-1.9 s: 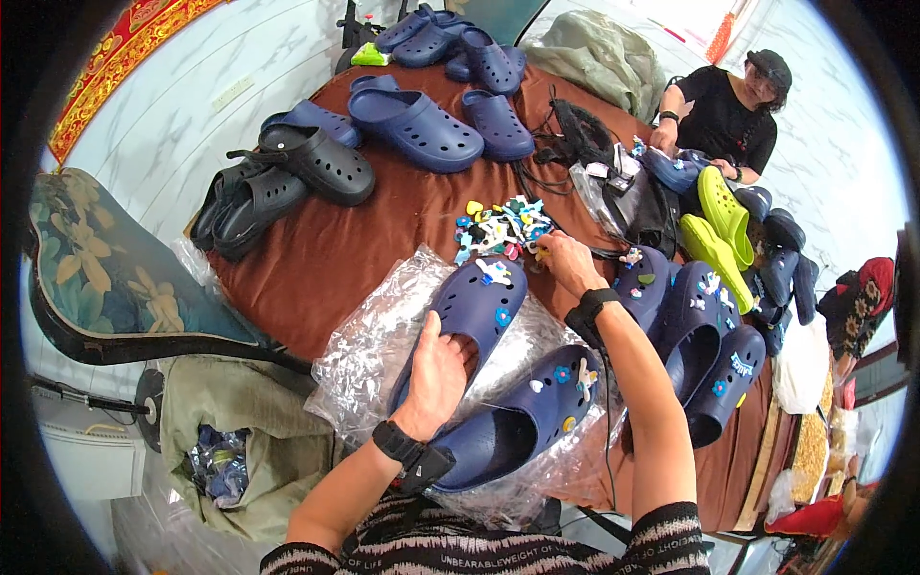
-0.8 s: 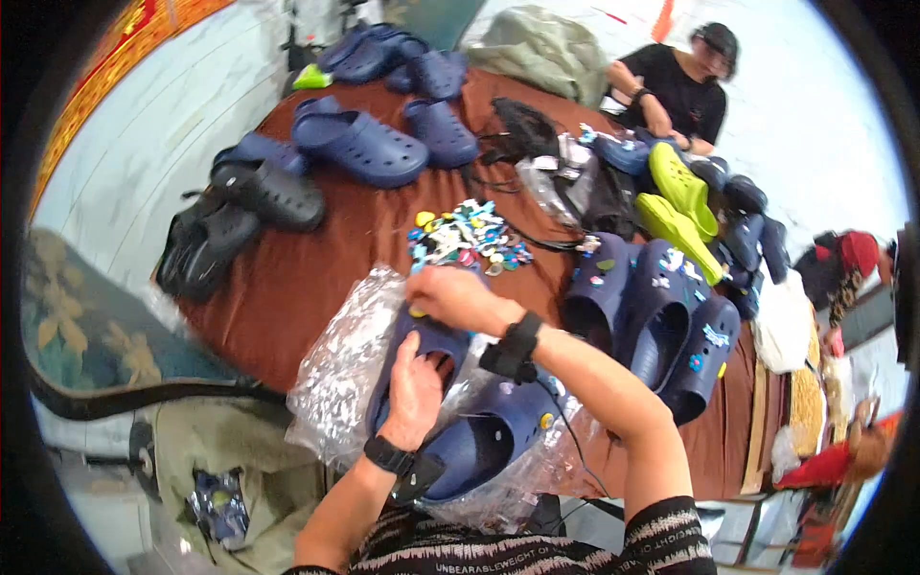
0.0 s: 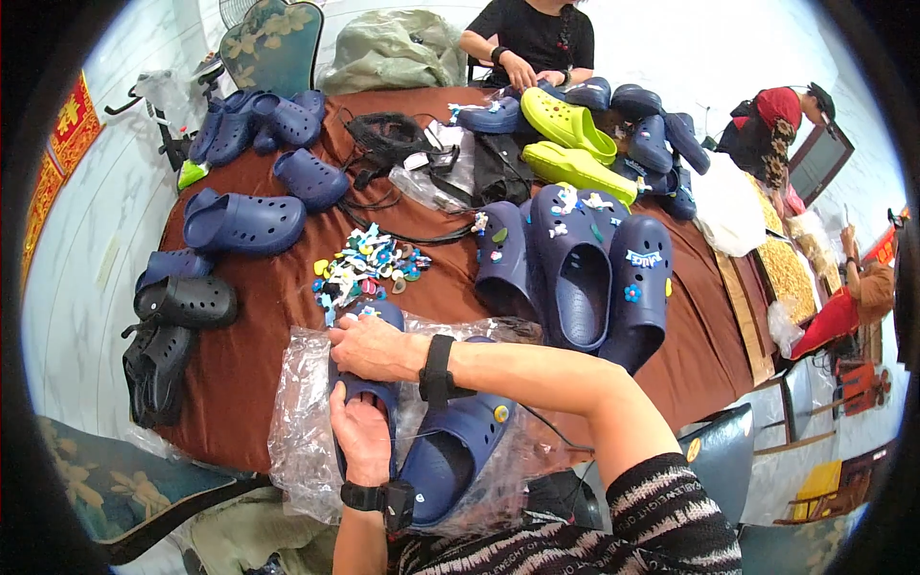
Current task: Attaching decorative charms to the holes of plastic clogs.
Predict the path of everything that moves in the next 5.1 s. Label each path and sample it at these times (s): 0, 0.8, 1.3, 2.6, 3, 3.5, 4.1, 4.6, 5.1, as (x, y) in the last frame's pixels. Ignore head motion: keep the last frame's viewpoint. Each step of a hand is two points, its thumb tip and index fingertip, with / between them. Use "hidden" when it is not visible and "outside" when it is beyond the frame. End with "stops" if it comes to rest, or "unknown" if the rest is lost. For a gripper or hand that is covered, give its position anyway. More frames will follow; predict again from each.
navy clog with charms: (368, 385) (373, 381) (363, 373) (694, 310) (679, 348) stops
navy clog with charms: (453, 446) (453, 446) (458, 422) (722, 305) (710, 310) (688, 345) hidden hidden hidden
clear plastic bags: (319, 424) (319, 424) (319, 424) (319, 424) (319, 424) (395, 429) (373, 429) (375, 419) (213, 396)
left hand: (336, 382)/(354, 364) (418, 414)/(387, 384) (388, 408)/(378, 406) (725, 341)/(713, 329) (629, 389)/(632, 370) (460, 246)/(465, 229) (290, 492)/(253, 488) (356, 473)/(324, 454) (214, 458)/(196, 445)
right hand: (347, 369)/(353, 357) (447, 327)/(442, 313) (450, 459)/(444, 411) (735, 320)/(735, 302) (735, 323)/(732, 311) (416, 488)/(386, 459) (420, 407)/(405, 369) (441, 386)/(437, 347) (251, 402)/(246, 389)

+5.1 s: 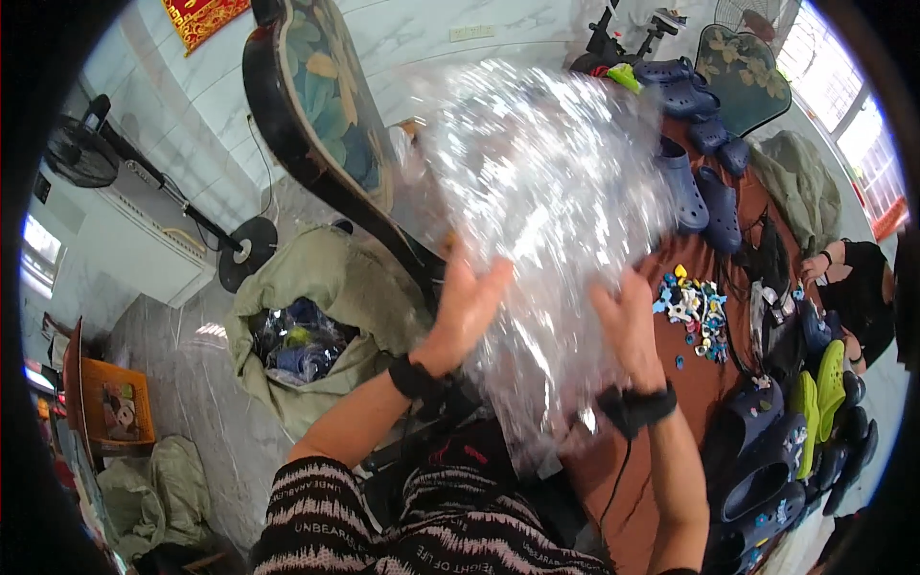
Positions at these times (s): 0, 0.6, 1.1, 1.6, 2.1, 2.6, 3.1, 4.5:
clear plastic bags: (539, 230) (438, 159) (428, 184) (422, 201) (423, 192) (461, 188) (527, 210) (527, 210)
black clog: (570, 150) (570, 150) (570, 150) (572, 148) (554, 130) (568, 147) (661, 309) (624, 377)
left hand: (499, 264)/(491, 235) (434, 202)/(405, 181) (415, 170)/(412, 180) (412, 172)/(413, 179) (408, 173)/(397, 175) (430, 168)/(401, 133) (537, 230)/(554, 204) (652, 350)/(655, 351)
right hand: (588, 286)/(590, 273) (457, 193)/(449, 169) (447, 215)/(447, 210) (598, 198)/(600, 170) (569, 147)/(568, 139) (573, 150)/(571, 145) (694, 332)/(694, 327) (703, 324)/(709, 318)

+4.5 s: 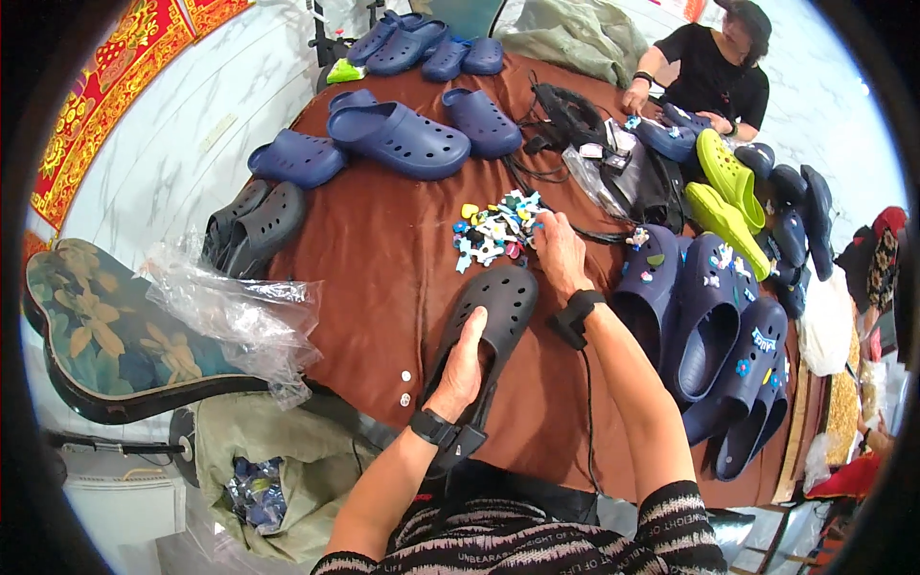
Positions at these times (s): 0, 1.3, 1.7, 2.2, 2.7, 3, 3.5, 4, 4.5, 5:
black clog: (482, 345) (457, 358) (459, 357) (467, 359) (466, 361) (467, 358) (467, 358) (467, 361) (480, 359) (473, 362)
white and blue figure charm: hidden (517, 279) (519, 290) (514, 275) (507, 285) (503, 282) (508, 283) (503, 285) stops
left hand: (478, 309)/(495, 300) (485, 308)/(503, 292) (489, 312)/(505, 295) (507, 322)/(518, 312) (506, 321)/(517, 309) (507, 321)/(519, 309) (506, 322)/(517, 308) (507, 322)/(519, 310) (499, 320)/(510, 306) (501, 318)/(513, 302)
right hand: (536, 232)/(539, 221) (526, 282)/(530, 265) (532, 297)/(524, 281) (529, 285)/(524, 270) (531, 298)/(514, 282) (525, 302)/(514, 287) (527, 291)/(517, 278) (521, 300)/(518, 287) (510, 295)/(506, 278) (514, 296)/(511, 280)

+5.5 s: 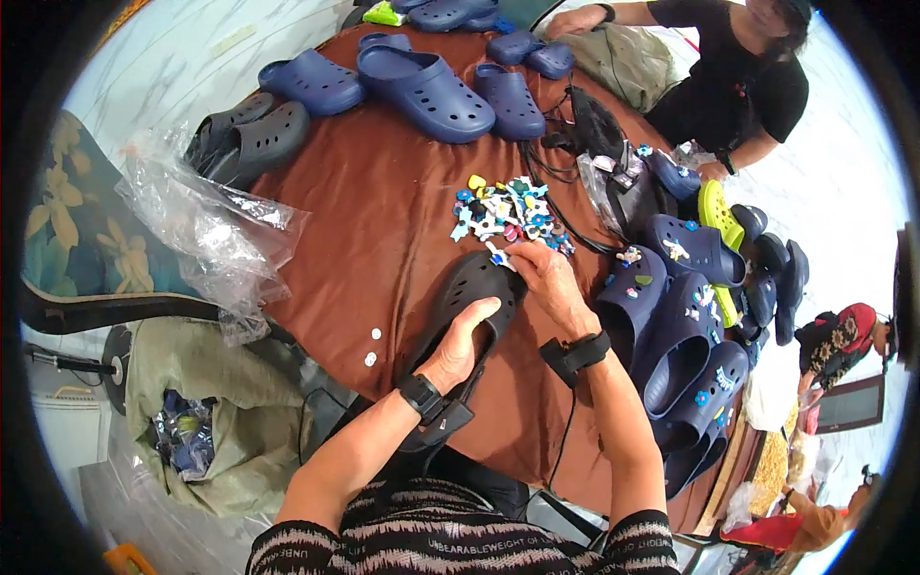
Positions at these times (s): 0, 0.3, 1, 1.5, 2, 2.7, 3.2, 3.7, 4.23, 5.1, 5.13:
brown oval charm: hidden hidden hidden hidden hidden hidden (530, 284) (508, 297) stops
right hand: (513, 261)/(512, 253) (513, 263)/(513, 249) (519, 268)/(516, 258) (515, 277)/(507, 268) (531, 270)/(528, 263) (535, 258)/(538, 245) (533, 287)/(537, 279) (516, 315)/(514, 301) (518, 320)/(509, 304) stops

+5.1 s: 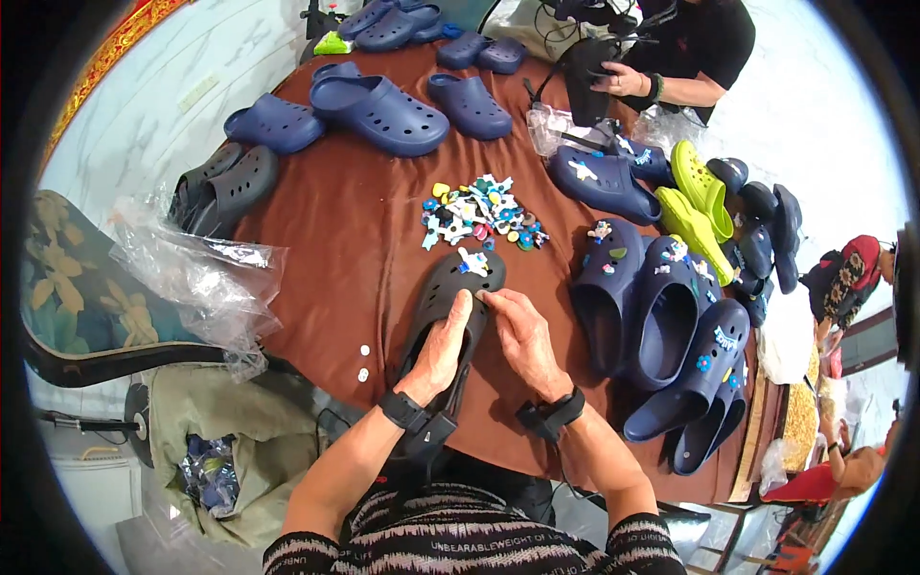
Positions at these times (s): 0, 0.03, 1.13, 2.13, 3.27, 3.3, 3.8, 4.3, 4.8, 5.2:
small white and purple charm: hidden hidden hidden (542, 241) hidden hidden (453, 291) hidden hidden hidden
left hand: (456, 293)/(480, 294) (455, 293)/(480, 295) (451, 294)/(478, 310) (446, 294)/(468, 286) (442, 304)/(475, 301) (441, 304)/(474, 300) (441, 306)/(471, 302) (443, 308)/(470, 309) (438, 308)/(465, 306) (436, 307)/(463, 304)
right hand: (503, 321)/(488, 298) (503, 321)/(488, 297) (496, 319)/(489, 299) (544, 244)/(543, 231) (482, 289)/(485, 281) (482, 290)/(484, 283) (464, 294)/(461, 288) (457, 310)/(467, 308) (456, 300)/(458, 294) (456, 310)/(455, 303)

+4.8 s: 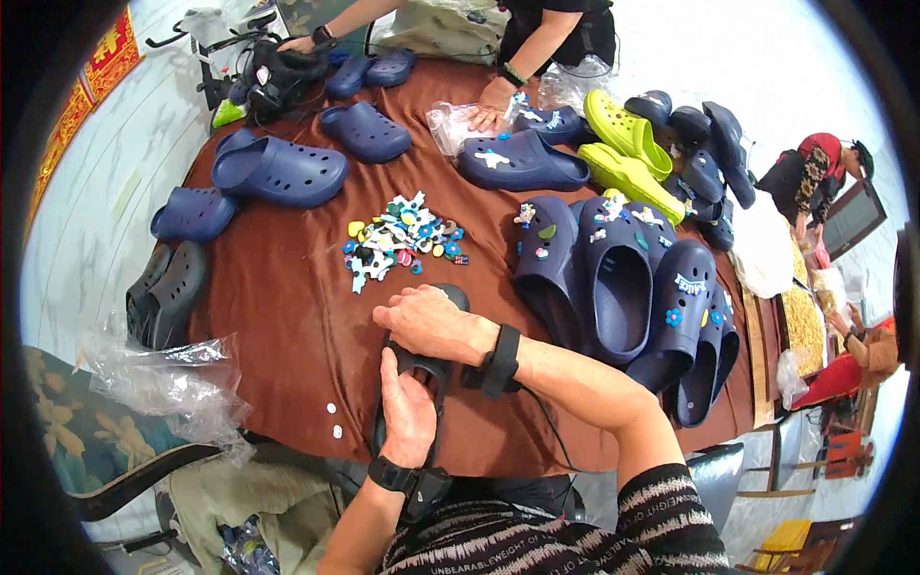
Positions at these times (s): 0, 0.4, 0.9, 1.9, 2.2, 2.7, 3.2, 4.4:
black clog: (418, 374) (419, 370) (417, 374) (477, 348) (549, 357) (534, 356) (550, 361) (604, 364)
white and blue figure charm: hidden hidden hidden (458, 280) (536, 288) (538, 285) (571, 286) (598, 299)
brown oval charm: hidden hidden hidden (501, 304) (573, 310) (564, 311) (566, 310) (622, 325)
small white and purple charm: hidden hidden hidden (447, 321) (528, 321) (517, 320) (518, 321) hidden
navy clog with lettering charm: (678, 313) (678, 313) (678, 313) (678, 313) (678, 313) (678, 313) (678, 313) (692, 333)
left hand: (383, 348)/(413, 334) (381, 347)/(410, 333) (376, 348)/(411, 333) (512, 386)/(510, 364) (486, 396)/(493, 379) (461, 384)/(459, 354) (519, 342)/(491, 280) (588, 348)/(559, 286)
right hand: (400, 333)/(400, 326) (403, 342)/(401, 336) (400, 343)/(406, 336) (505, 371)/(520, 310) (588, 356)/(591, 319) (565, 361)/(579, 323) (597, 366)/(604, 364) (724, 366)/(737, 347)

